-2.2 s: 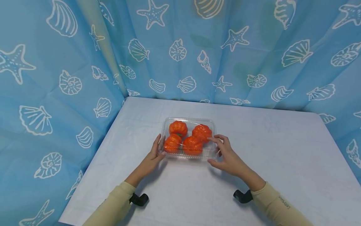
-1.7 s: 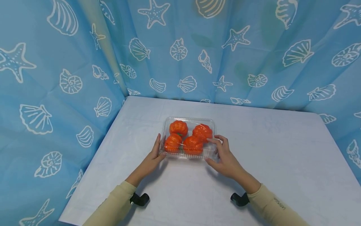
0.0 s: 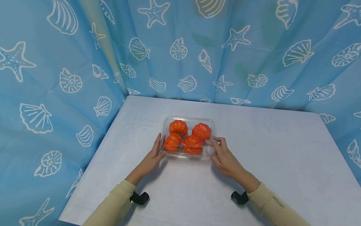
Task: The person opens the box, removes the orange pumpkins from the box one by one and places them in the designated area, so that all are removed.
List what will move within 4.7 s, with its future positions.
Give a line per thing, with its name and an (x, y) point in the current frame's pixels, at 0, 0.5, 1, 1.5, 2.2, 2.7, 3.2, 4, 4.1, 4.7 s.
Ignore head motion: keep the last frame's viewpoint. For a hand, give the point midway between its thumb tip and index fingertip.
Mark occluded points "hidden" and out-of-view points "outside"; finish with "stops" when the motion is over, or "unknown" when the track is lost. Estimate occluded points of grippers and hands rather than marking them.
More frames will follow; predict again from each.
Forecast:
right hand: (211, 147) (211, 148) (212, 150) (213, 150) (219, 137) (221, 124) (222, 118) (220, 105) (220, 104) (221, 98)

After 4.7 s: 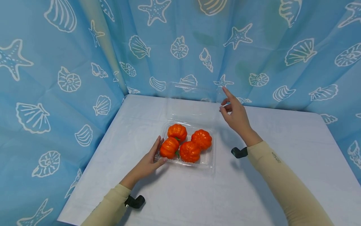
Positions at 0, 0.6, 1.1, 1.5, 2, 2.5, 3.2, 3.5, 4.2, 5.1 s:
right hand: (223, 98) (221, 103) (218, 110) (217, 114) (216, 118) (218, 118) (212, 124) (208, 131) (203, 138) (202, 138)

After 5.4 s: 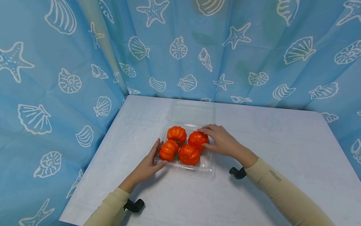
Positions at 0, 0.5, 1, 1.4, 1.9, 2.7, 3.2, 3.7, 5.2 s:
small orange pumpkin: (199, 141) (199, 142) (200, 141) (198, 141) (199, 142) (198, 142) (198, 142) (199, 139) (218, 131)
right hand: (202, 138) (203, 140) (203, 140) (202, 139) (200, 137) (200, 139) (200, 140) (202, 138) (222, 133)

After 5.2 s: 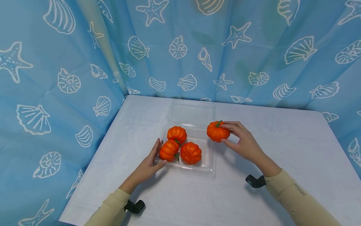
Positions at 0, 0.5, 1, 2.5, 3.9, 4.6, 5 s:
small orange pumpkin: (218, 131) (229, 131) (231, 134) stops
right hand: (222, 133) (233, 133) (234, 135) (239, 132) (215, 132) (198, 140) (193, 145)

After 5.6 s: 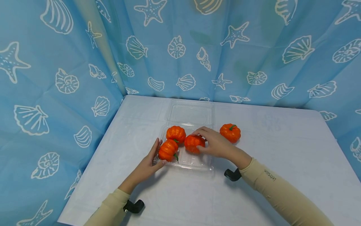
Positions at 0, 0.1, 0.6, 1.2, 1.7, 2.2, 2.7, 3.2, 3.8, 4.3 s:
small orange pumpkin: (195, 144) (195, 143) (195, 146) (195, 149) (196, 149) (196, 146) (197, 142) (202, 137) (211, 133) (221, 131)
right hand: (197, 141) (197, 141) (196, 143) (195, 147) (196, 149) (197, 147) (200, 144) (206, 140) (216, 136) (225, 135)

